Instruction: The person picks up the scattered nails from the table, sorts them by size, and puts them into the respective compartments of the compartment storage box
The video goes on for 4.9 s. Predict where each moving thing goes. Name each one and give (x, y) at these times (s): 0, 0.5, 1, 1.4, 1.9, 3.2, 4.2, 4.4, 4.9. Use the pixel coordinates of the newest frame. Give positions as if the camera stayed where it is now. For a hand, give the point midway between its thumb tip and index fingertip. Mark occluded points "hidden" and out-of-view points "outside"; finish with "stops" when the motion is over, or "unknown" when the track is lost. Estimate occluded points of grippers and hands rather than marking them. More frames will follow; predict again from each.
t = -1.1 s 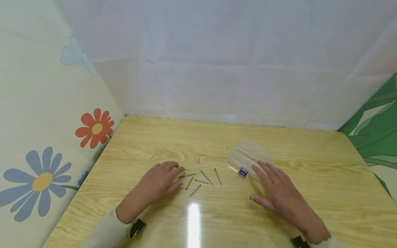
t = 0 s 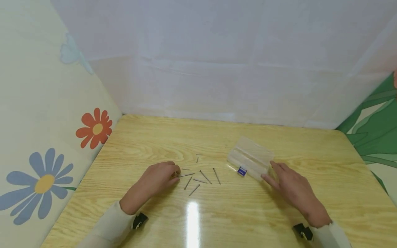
long metal nail: (186, 175) (186, 175) (187, 174) (187, 176) (187, 174) (218, 162) (243, 156) (243, 161) (243, 161)
left hand: (171, 178) (173, 178) (173, 176) (170, 176) (170, 175) (200, 161) (227, 154) (231, 155) (217, 160)
right hand: (260, 168) (260, 168) (259, 170) (259, 170) (258, 170) (256, 171) (255, 174) stops

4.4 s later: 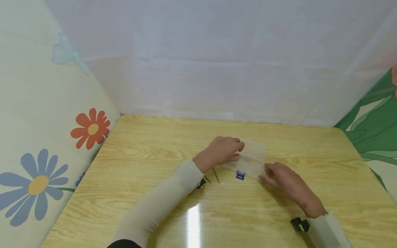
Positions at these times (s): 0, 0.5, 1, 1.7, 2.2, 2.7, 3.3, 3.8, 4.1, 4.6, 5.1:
long metal nail: (207, 178) (207, 178) (207, 178) (207, 178) (207, 178) (207, 178) (207, 178) (205, 177) (207, 176) (208, 173) (219, 165)
left hand: (230, 154) (216, 159) (200, 168) (177, 183) (175, 188) (181, 181) (191, 171) (192, 170) (192, 170) (190, 170) (200, 164)

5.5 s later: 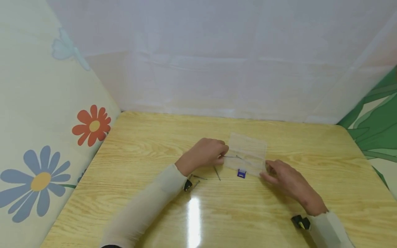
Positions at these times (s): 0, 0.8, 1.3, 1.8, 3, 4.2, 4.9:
long metal nail: (230, 157) (237, 160) (237, 160) (237, 160) (237, 160) hidden hidden
long metal nail: (217, 173) (217, 173) (217, 173) (217, 172) (218, 170) (238, 153) (240, 154)
left hand: (212, 157) (225, 152) (211, 161) (207, 165) (200, 167) (220, 154) (225, 153)

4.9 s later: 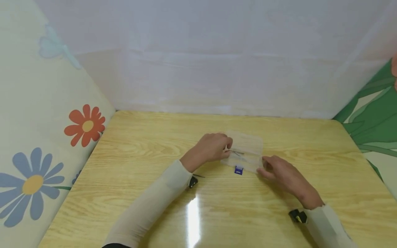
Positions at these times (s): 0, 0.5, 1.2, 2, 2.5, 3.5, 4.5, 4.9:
long metal nail: hidden hidden (184, 180) (186, 177) (185, 177) (186, 180) (206, 165) (213, 161)
left hand: (222, 151) (208, 159) (186, 165) (173, 182) (172, 183) (170, 183) (192, 167) (199, 163)

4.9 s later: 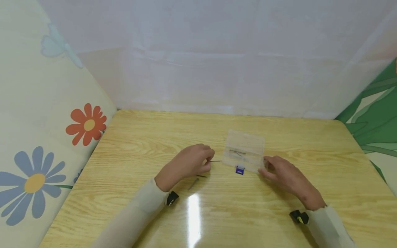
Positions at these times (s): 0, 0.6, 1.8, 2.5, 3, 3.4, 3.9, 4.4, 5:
long metal nail: (214, 161) (226, 156) (234, 163) stops
left hand: (200, 163) (211, 157) (208, 162) (193, 172) (186, 175) (184, 176) (185, 176) (181, 176) (186, 174)

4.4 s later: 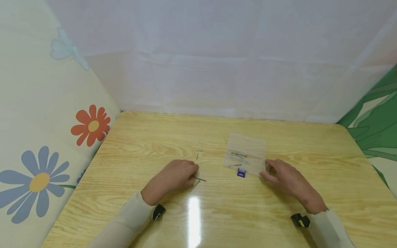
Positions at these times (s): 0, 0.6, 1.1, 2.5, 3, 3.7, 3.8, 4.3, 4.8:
long metal nail: (200, 179) (203, 174) (214, 168) (235, 163) stops
left hand: (183, 177) (188, 176) (199, 170) (220, 162) (209, 170) (196, 179) (194, 179) (190, 182) (186, 182)

